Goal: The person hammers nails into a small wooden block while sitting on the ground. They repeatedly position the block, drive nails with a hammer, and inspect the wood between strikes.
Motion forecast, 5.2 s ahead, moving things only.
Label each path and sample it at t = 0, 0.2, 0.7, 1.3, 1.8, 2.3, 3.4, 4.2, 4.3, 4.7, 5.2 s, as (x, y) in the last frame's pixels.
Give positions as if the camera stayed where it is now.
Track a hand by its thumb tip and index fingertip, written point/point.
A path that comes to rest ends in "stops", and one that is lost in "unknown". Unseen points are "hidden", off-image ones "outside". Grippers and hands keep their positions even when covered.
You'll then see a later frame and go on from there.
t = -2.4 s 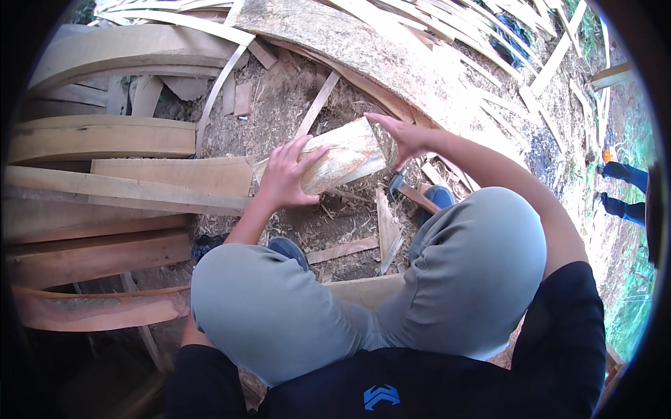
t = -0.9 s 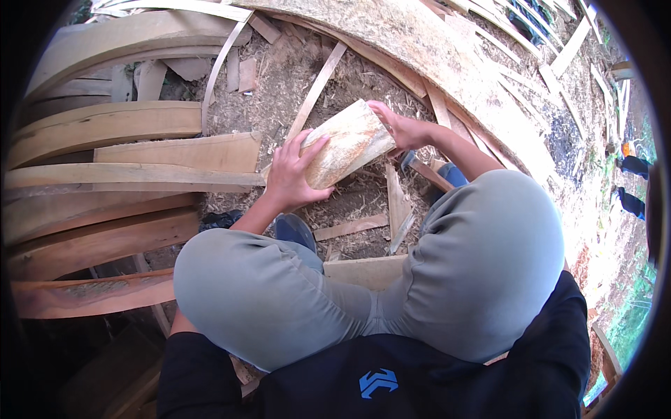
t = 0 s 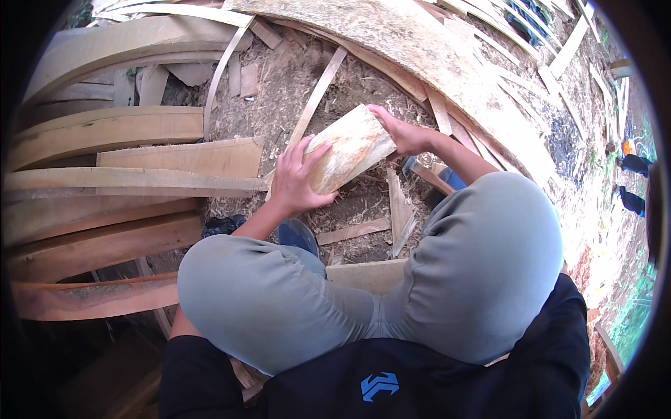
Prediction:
small wooden block: (344, 150) (345, 148) (345, 150) (347, 152) (346, 154) (346, 154) (344, 152) (330, 161) (325, 163) stops
left hand: (331, 194)/(329, 144) (331, 194)/(330, 144) (330, 195)/(330, 144) (328, 200)/(330, 148) (326, 200)/(329, 149) (324, 199)/(326, 148) (330, 201)/(331, 149) (346, 189)/(335, 141) (336, 169)/(321, 132) (277, 133)/(276, 131) (285, 134)/(283, 133)
right hand: (385, 166)/(364, 105) (385, 160)/(364, 103) (387, 160)/(362, 106) (384, 159)/(362, 110) (378, 154)/(360, 111) (376, 154)/(360, 112) (406, 151)/(377, 96) (450, 182)/(453, 175) (452, 181)/(456, 174) (454, 184)/(457, 175) (456, 186)/(461, 173)

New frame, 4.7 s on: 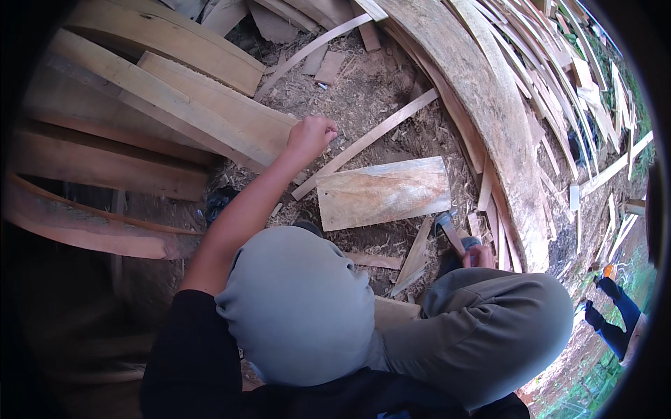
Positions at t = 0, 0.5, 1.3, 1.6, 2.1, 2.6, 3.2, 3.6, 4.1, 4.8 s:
metal nails: hidden hidden hidden hidden hidden hidden hidden hidden (322, 129) (335, 139)
left hand: (335, 134)/(334, 131) (338, 137)/(336, 134) (335, 133)/(334, 130) (334, 136)/(332, 135) (327, 136)/(324, 132) (330, 144)/(326, 141) (332, 130)/(322, 129) (341, 143)/(330, 146) (333, 131)/(325, 131) (343, 143)/(339, 138)

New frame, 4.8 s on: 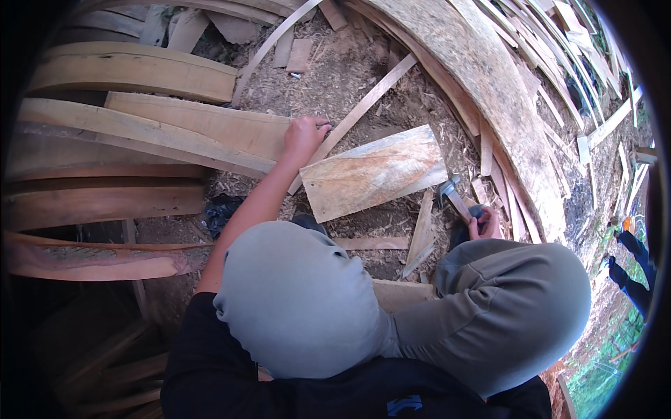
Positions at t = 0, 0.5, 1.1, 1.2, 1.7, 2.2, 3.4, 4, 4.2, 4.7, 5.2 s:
claw hammer with wooden handle: (458, 202) (459, 203) (458, 203) (459, 202) (460, 204) (461, 206) (467, 218) stops
metal nails: (321, 126) (322, 120) (317, 107) (321, 111) (311, 85) (301, 60) (382, 121) (406, 129) (412, 132) stops
left hand: (329, 128)/(325, 123) (325, 122)/(323, 120) (320, 109)/(321, 103) (323, 113)/(324, 107) (318, 94)/(318, 93) (303, 64)/(300, 61) (385, 120)/(395, 111) (405, 124)/(405, 121) (408, 129)/(409, 123) (406, 135)/(408, 129) (406, 136)/(408, 131)
right hand: (474, 218)/(484, 207) (474, 219)/(485, 207) (474, 220)/(484, 207) (474, 220)/(485, 208) (474, 220)/(484, 208) (474, 223)/(483, 214) (468, 242)/(467, 239) stops

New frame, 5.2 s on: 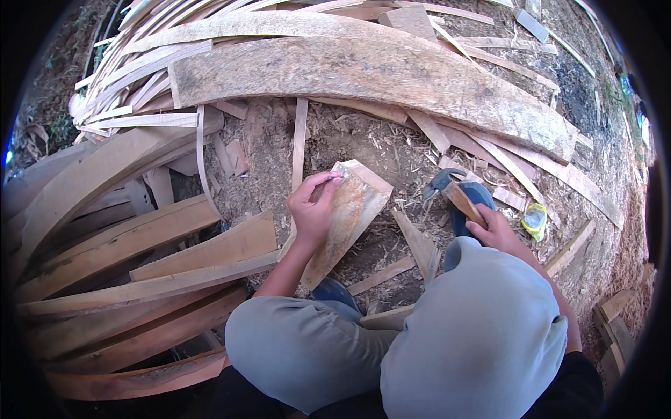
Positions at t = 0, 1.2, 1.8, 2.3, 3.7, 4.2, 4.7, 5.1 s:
metal nails: (339, 177) (344, 184) (361, 194) (363, 194) (356, 195) hidden hidden hidden
left hand: (334, 180)/(333, 174) (344, 187)/(342, 181) (359, 197)/(360, 191) (359, 197)/(361, 189) (353, 193)/(351, 188) (351, 180)/(361, 175) (360, 191)/(367, 183) (362, 184)/(364, 176)

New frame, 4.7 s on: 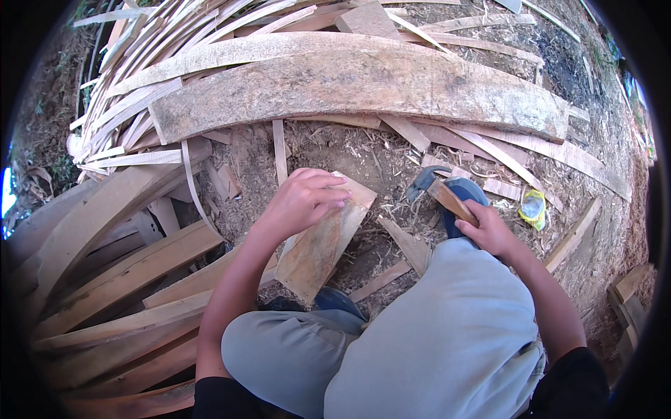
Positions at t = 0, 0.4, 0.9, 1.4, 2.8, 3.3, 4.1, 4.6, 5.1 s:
claw hammer with wooden handle: (446, 196) (446, 195) (450, 193) (452, 193) (446, 165) (373, 177) (371, 188) (374, 190) (387, 171)
left hand: (340, 205)/(346, 196) (340, 198)/(341, 190) (332, 208)/(327, 205) (336, 208)/(334, 205) (339, 201)/(339, 197) (344, 195)/(344, 190) (348, 196)/(347, 188) (348, 195)/(346, 186) (347, 221)/(314, 181)
right hand: (459, 224)/(463, 216) (460, 223)/(464, 216) (463, 220)/(467, 212) (463, 220)/(467, 212) (458, 200)/(461, 176) (403, 206)/(408, 183) (400, 211)/(403, 190) (401, 214)/(401, 190) (421, 209)/(417, 181)

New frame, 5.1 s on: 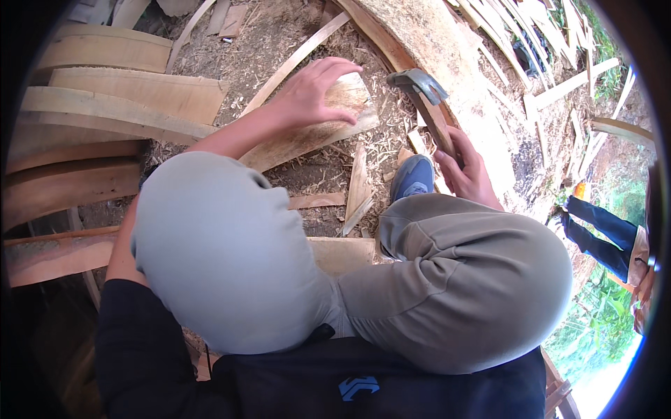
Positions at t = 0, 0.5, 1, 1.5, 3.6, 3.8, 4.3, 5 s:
claw hammer with wooden handle: (431, 113) (421, 109) (447, 101) (414, 114) (413, 95) (455, 100) (409, 112) (410, 109)
left hand: (354, 122)/(361, 73) (338, 138)/(339, 77) (340, 137)/(328, 73) (338, 136)/(329, 73) (333, 139)/(323, 73) (337, 138)/(329, 72) (331, 138)/(322, 75) (332, 136)/(321, 70)
right hand: (439, 151)/(439, 135) (436, 150)/(440, 134) (444, 148)/(447, 131) (434, 150)/(439, 132) (432, 133)/(434, 121) (452, 132)/(452, 114) (434, 140)/(436, 132) (429, 136)/(435, 127)

